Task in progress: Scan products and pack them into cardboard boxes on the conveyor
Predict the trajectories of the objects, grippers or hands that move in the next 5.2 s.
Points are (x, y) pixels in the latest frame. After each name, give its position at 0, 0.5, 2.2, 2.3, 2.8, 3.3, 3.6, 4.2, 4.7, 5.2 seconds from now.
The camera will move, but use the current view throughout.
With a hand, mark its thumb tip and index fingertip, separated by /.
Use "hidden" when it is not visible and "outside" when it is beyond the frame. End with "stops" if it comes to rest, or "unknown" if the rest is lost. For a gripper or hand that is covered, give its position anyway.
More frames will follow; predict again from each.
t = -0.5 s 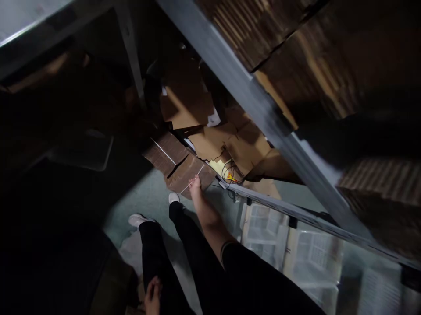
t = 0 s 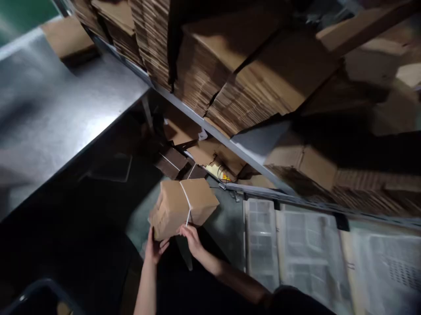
strapped bundle of flat cardboard boxes: (182, 206) (93, 195) (20, 108) (31, 115) (29, 117) (32, 115) (34, 115) (32, 115) (24, 113) (31, 114)
left hand: (152, 228)/(161, 228) (63, 232)/(73, 217) outside outside (26, 112)/(26, 110) (13, 104)/(24, 105) (12, 104)/(20, 105) (25, 101)/(29, 107) (8, 104)/(16, 112) (29, 107)/(18, 106)
right hand: (182, 225)/(182, 236) (99, 235)/(112, 212) (49, 72)/(64, 87) (55, 85)/(71, 92) (30, 102)/(32, 99) (27, 95)/(33, 100) (30, 98)/(37, 102) (30, 99)/(35, 102) (21, 97)/(33, 100) (16, 99)/(38, 104)

